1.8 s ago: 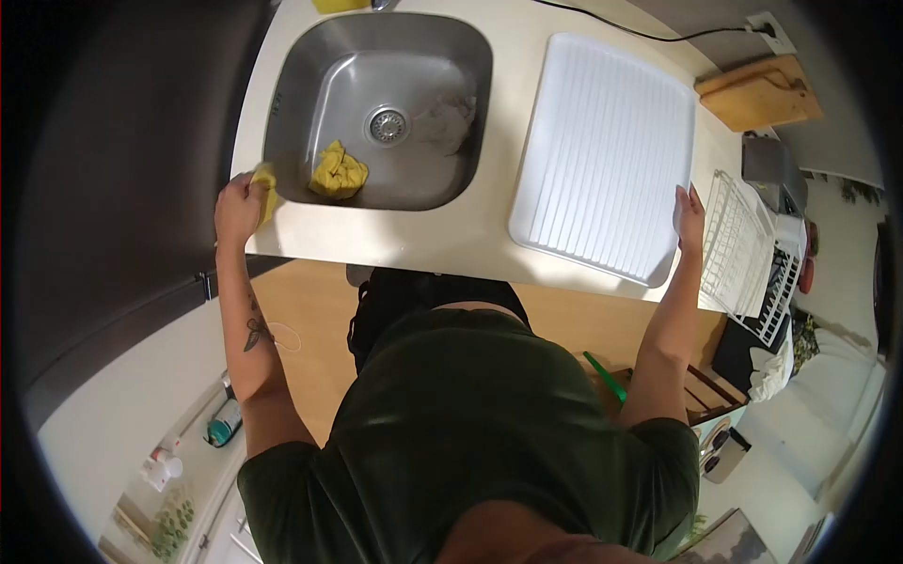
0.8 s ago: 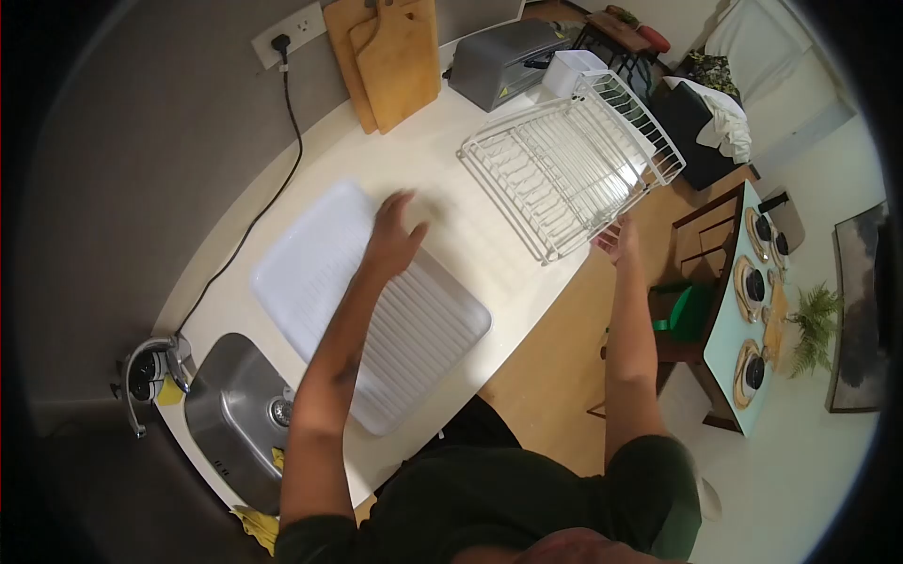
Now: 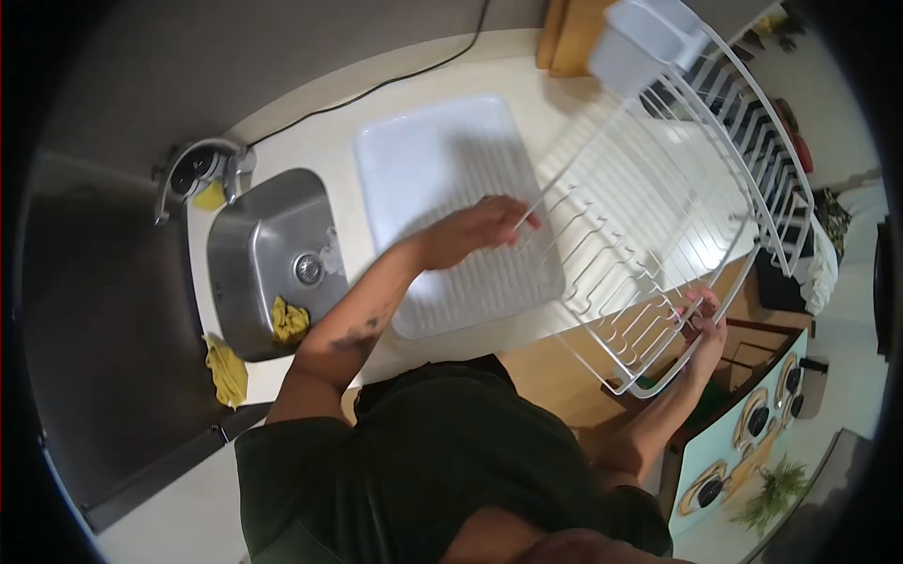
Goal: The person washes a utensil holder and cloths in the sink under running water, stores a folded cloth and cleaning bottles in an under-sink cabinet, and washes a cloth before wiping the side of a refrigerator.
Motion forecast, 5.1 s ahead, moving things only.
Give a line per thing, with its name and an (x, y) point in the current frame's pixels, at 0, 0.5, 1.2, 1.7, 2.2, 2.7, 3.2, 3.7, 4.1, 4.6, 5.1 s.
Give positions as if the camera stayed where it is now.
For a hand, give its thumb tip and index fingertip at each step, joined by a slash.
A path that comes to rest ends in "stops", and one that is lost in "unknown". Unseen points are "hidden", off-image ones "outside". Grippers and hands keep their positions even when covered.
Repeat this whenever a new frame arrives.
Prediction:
white ribbed drip tray: (454, 204) (454, 204) (455, 214) (452, 224) (452, 232) (442, 215) (440, 215) (440, 215) (416, 207) (396, 201) (396, 201)
white wire dish rack: (670, 211) (460, 192) (491, 176) (502, 175) (496, 180) (472, 180) (447, 186) (445, 195) (427, 178) (411, 185) (416, 169)
white plastic utensil holder: (645, 45) (317, 129) (353, 93) (358, 92) (356, 95) (328, 104) (299, 151) (306, 148) (298, 125) (281, 122) (283, 120)
left hand: (517, 234)/(529, 236) (377, 335)/(379, 342) (361, 182)/(329, 152) (372, 138)/(361, 123) (367, 163)/(360, 137) (337, 134)/(328, 131) (298, 204)/(296, 204) (365, 298)/(366, 285) (345, 289)/(344, 268) (213, 377)/(197, 373) (236, 369)/(209, 364)
right hand: (700, 319)/(702, 290) (563, 223)/(546, 211) (590, 188)/(580, 177) (602, 184)/(595, 174) (590, 185)/(585, 175) (569, 192)/(565, 183) (532, 192)/(528, 184) (528, 183)/(521, 171) (508, 188)/(503, 178) (426, 151)/(422, 127) (287, 165)/(286, 152)

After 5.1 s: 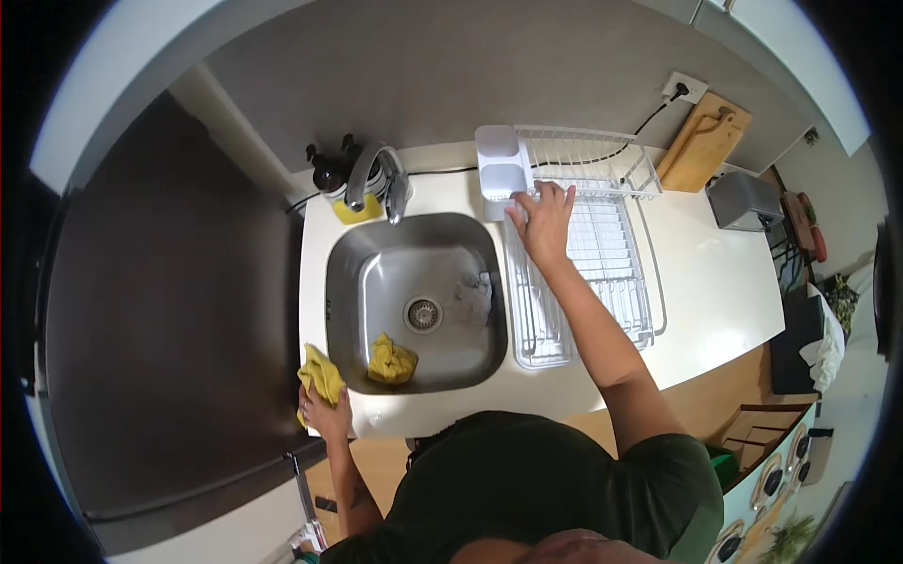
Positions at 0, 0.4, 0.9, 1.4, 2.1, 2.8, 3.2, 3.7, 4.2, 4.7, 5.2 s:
white plastic utensil holder: (502, 166) (498, 168) (523, 152) (387, 280) (391, 275) (383, 289) (396, 299) (380, 285) (383, 299) (392, 279) (395, 284)
light grey cloth: (470, 298) (470, 298) (470, 298) (470, 298) (470, 298) (459, 316) (396, 262) (401, 283) (408, 260) (416, 238) (415, 262)
left hand: (343, 392)/(308, 380) (342, 390)/(310, 378) (343, 387)/(305, 376) (379, 294)/(389, 289) (367, 297)/(366, 273) (360, 313)/(363, 289) (386, 314)/(374, 282) (366, 285)/(339, 266) (362, 257)/(384, 261) (350, 261)/(376, 259) (362, 251)/(386, 255)
right hand: (516, 208)/(520, 197) (518, 219)/(517, 210) (533, 181)/(545, 169) (400, 301)/(398, 282) (398, 205)/(393, 211) (461, 315)/(459, 292) (395, 277)/(390, 262) (381, 274)/(382, 271) (369, 318)/(357, 287) (388, 221)/(400, 239) (389, 331)/(375, 305)

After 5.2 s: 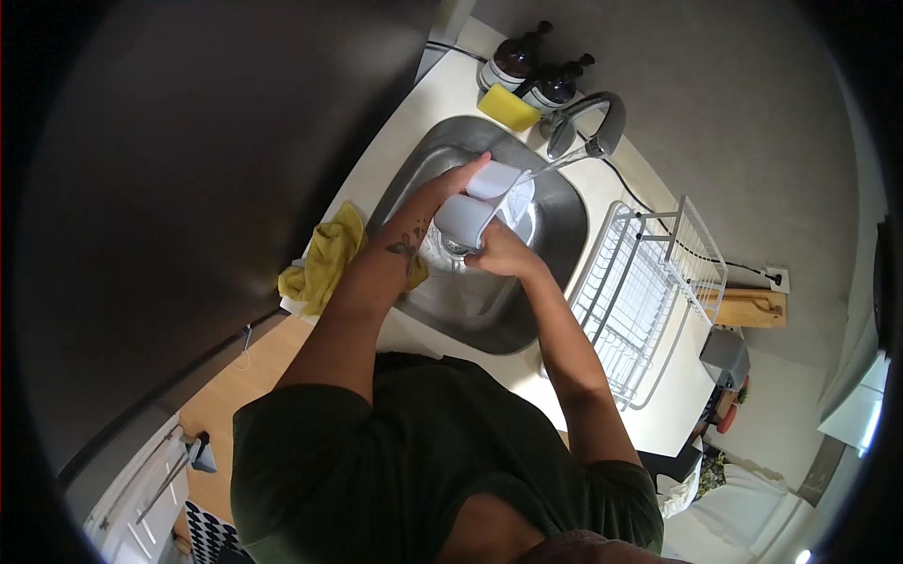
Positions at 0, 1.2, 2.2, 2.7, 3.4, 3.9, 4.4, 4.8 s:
white wire dish rack: (642, 299) (642, 299) (642, 299) (642, 306) (643, 314) (656, 319) (674, 336) (658, 321)
white plastic utensil holder: (478, 204) (506, 179) (600, 236) (686, 226) (672, 222) (674, 225) (671, 226) (680, 228)
light grey cloth: (515, 202) (508, 277) stops
left hand: (488, 154)/(501, 176) (465, 133)/(500, 132) (550, 224)/(549, 207) (697, 227)/(669, 196) (683, 223)/(655, 209) (685, 219)/(668, 219) (679, 220)/(667, 220) (695, 229)/(670, 218)
right hand: (467, 262)/(465, 221) (525, 220)/(527, 206) (593, 281)/(608, 262) (705, 252)/(692, 250) (689, 239)/(680, 240) (702, 227)/(695, 230) (643, 301)/(640, 294) (700, 223)/(693, 216)

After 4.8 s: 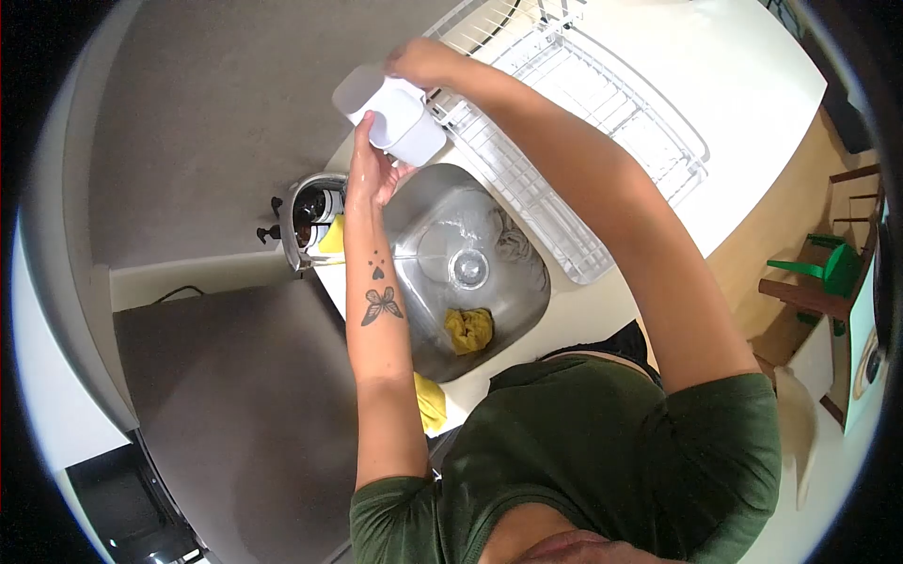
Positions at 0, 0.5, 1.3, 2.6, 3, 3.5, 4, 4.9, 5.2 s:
white plastic utensil holder: (391, 113) (398, 118) (371, 118) (413, 119) (405, 116) (410, 121) (410, 117) (407, 118) (400, 125)
left hand: (370, 113)/(393, 114) (377, 120)/(405, 118) (351, 127)/(366, 118) (410, 106)/(388, 109) (406, 101)/(388, 99) (404, 100)/(389, 95) (406, 103)/(391, 97) (397, 58)/(388, 62) (385, 57)/(375, 65)
right hand: (387, 77)/(392, 76) (388, 75)/(392, 83) (332, 60)/(359, 64) (440, 77)/(453, 82) (453, 110)/(471, 106) (457, 123)/(459, 114) (457, 111)/(454, 107) stops

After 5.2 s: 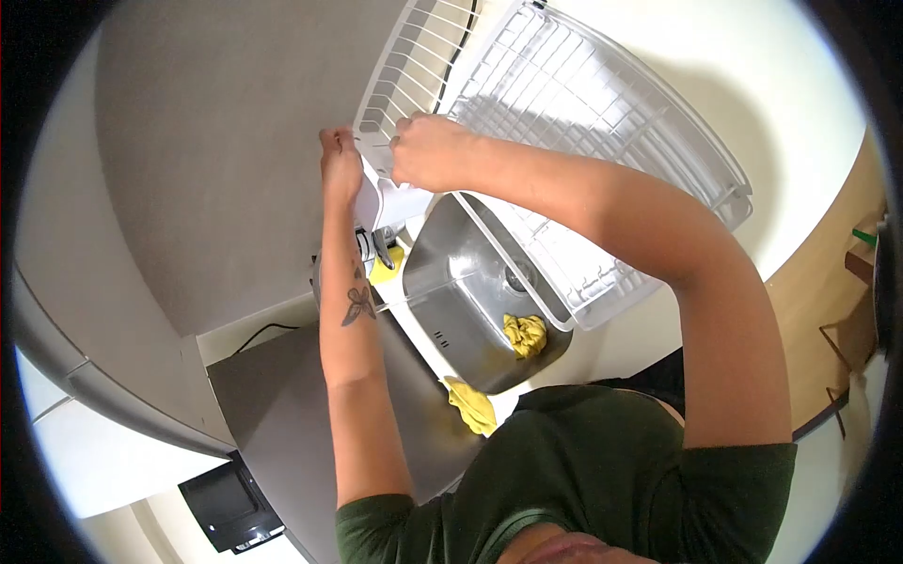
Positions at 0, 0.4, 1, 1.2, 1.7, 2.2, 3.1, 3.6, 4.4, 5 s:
white wire dish rack: (555, 138) (555, 134) (550, 130) (550, 128) (544, 126) (546, 129) (525, 150) (520, 141) (504, 155) (504, 155)
white plastic utensil holder: (384, 190) (378, 189) (375, 196) (378, 195) (384, 191) (385, 184) (386, 166) (384, 181) stops
light grey cloth: (528, 267) (528, 267) (528, 267) (528, 267) (528, 267) (528, 267) (528, 267) (528, 267) (554, 248) (452, 314)
left hand: (339, 130)/(339, 134) (348, 117)/(348, 131) (338, 112)/(350, 137) (332, 107)/(344, 138) (342, 109)/(348, 135) (335, 113)/(337, 138) (380, 189)/(353, 149) (411, 179)/(361, 164) (553, 243)/(538, 234) (414, 312)/(413, 298)
right hand: (414, 179)/(419, 174) (413, 174)/(417, 171) (416, 178)/(422, 173) (417, 175)/(423, 168) (413, 178)/(415, 174) (412, 181)/(415, 168) (393, 167)/(399, 152) (414, 58)/(443, 52) (447, 298)/(425, 279) (447, 301)/(430, 289)

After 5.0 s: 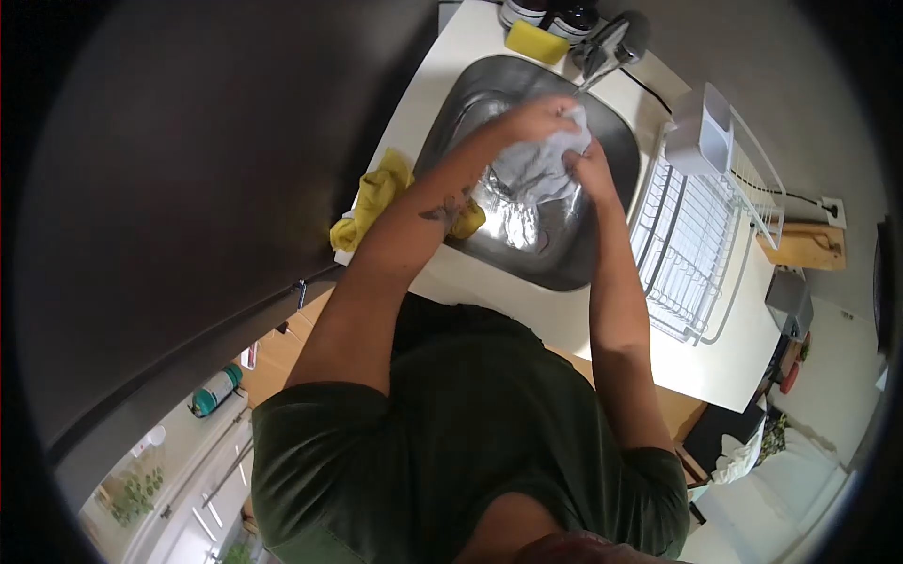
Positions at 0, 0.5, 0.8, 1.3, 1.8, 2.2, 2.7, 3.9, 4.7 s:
yellow cloth: (371, 202) (371, 202) (371, 202) (386, 205) (503, 137) (548, 122) (557, 152) (543, 143) (545, 130)
light grey cloth: (543, 158) (514, 156) (479, 118) stops
left hand: (573, 127)/(578, 120) (472, 139)/(481, 118) (382, 186)/(387, 172) (399, 211)/(395, 206) (522, 106)/(523, 91) (534, 102)/(551, 102) (585, 104)/(580, 115) (561, 92)/(568, 117) (541, 123)/(559, 123)
right hand: (564, 153)/(564, 126) (597, 108)/(599, 98) (607, 83)/(610, 72) (603, 80)/(604, 66) (559, 117)/(557, 110) (545, 96)/(545, 94) (581, 112)/(582, 116) (582, 105)/(581, 104) (537, 107)/(541, 111)

